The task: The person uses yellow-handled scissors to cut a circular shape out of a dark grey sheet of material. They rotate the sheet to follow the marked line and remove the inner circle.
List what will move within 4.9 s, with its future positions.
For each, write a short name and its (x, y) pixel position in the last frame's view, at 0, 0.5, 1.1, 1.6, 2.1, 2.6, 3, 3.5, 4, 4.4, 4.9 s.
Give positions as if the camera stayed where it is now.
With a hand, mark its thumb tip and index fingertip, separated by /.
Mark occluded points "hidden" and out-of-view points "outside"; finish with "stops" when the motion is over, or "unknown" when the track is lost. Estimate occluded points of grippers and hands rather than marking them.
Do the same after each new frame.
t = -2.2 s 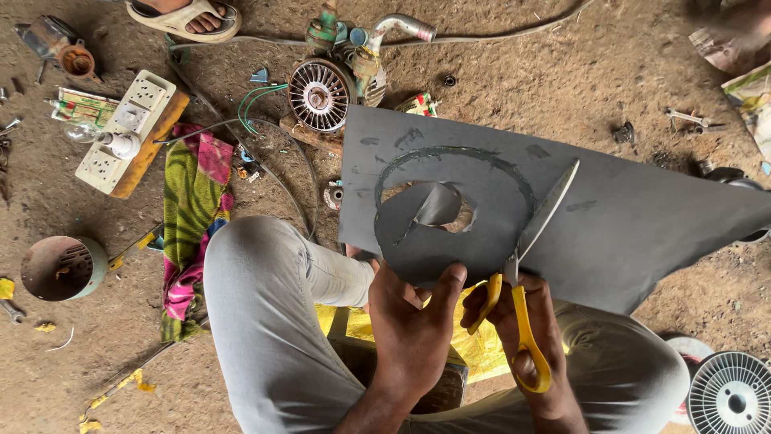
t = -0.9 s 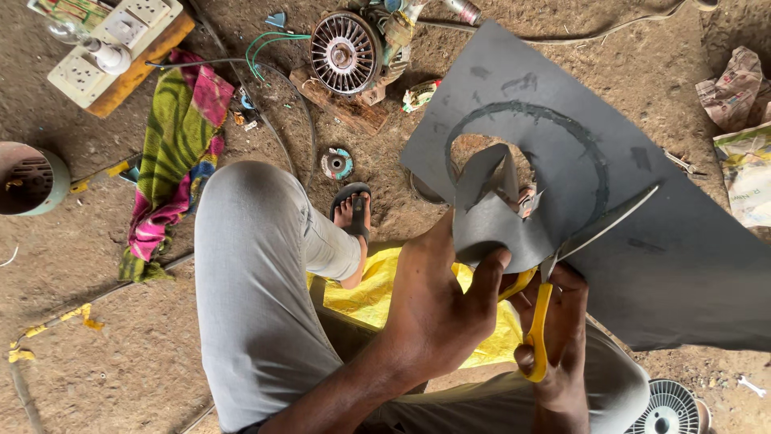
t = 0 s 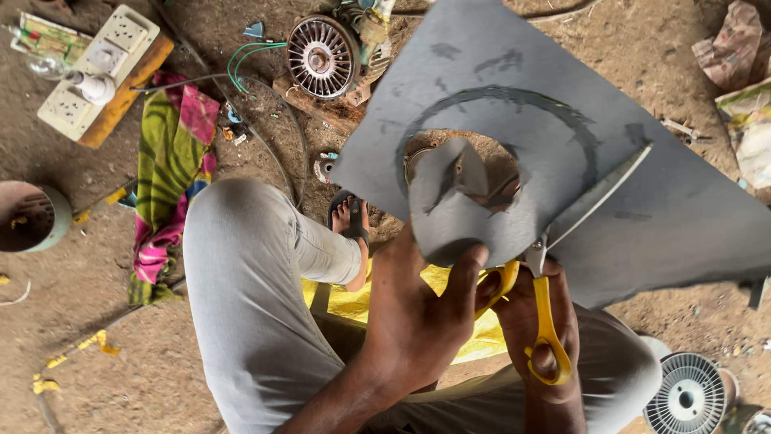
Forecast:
yellow-handled scissors: (537, 256) (533, 255) (531, 255) (527, 257) (526, 258) (533, 258) (551, 248) (540, 247) (555, 256) (543, 258) (535, 255)
dark grey sheet with marked circle: (542, 171) (535, 169) (536, 169) (534, 172) (536, 174) (546, 173) (567, 144) (533, 152) (476, 170) (448, 195) (452, 186)
left hand: (481, 255)/(472, 223) (482, 260)/(471, 246) (484, 260)/(471, 241) (482, 263)/(467, 247) (483, 265)/(466, 248) (483, 267)/(473, 247) (477, 299)/(433, 230) (478, 256)/(479, 241) (435, 276)/(436, 283) (412, 282)/(415, 258) (416, 278)/(425, 282)
right hand: (543, 356)/(520, 254) (540, 351)/(518, 259) (530, 341)/(514, 257) (520, 339)/(516, 259) (511, 336)/(516, 263) (512, 334)/(524, 260) (546, 342)/(529, 254) (539, 345)/(515, 262) (597, 359)/(520, 273) (592, 361)/(518, 269) (573, 351)/(511, 267)

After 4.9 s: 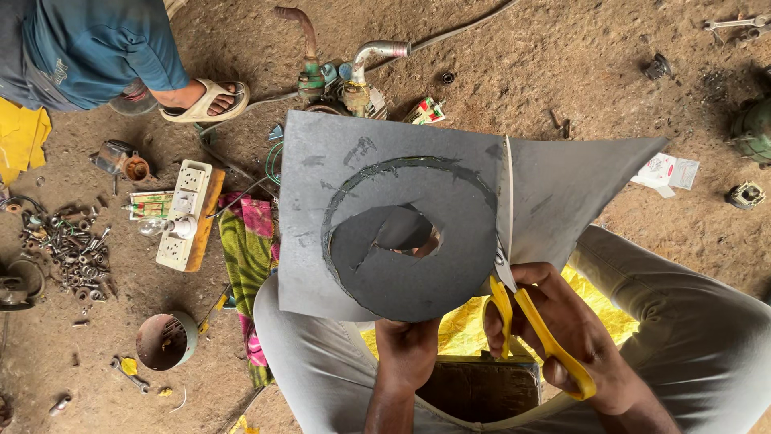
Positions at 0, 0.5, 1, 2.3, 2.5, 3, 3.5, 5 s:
left hand: (436, 308)/(444, 310) (440, 304)/(446, 313) (436, 303)/(438, 325) (437, 301)/(442, 314) (437, 300)/(441, 315) (435, 303)/(442, 316) (434, 305)/(440, 316) (432, 297)/(432, 315)
right hand: (547, 362)/(498, 280) (542, 361)/(495, 282) (533, 360)/(490, 282) (533, 364)/(492, 283) (532, 366)/(492, 284) (516, 364)/(491, 286) (543, 360)/(490, 279) (525, 352)/(483, 273)

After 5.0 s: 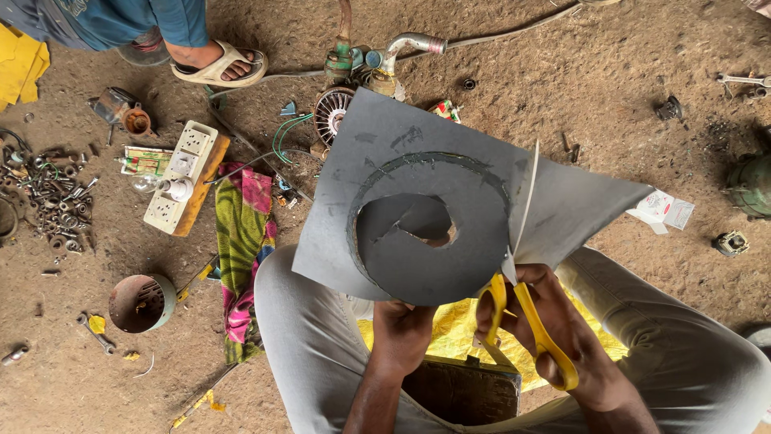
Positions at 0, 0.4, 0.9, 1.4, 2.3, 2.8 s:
yellow-handled scissors: (508, 265) (500, 266) (492, 268) stops
dark grey sheet with marked circle: (446, 203) (426, 205) (408, 209) (422, 213) stops
left hand: (436, 295)/(435, 312) (424, 295)/(427, 306) (395, 294)/(402, 309) (413, 289)/(421, 294) (411, 291)/(418, 302) (411, 293)/(417, 299)
right hand: (539, 356)/(498, 276) (546, 358)/(494, 275) (553, 351)/(485, 271) (551, 355)/(479, 283) (539, 348)/(478, 285) (529, 351)/(477, 282)

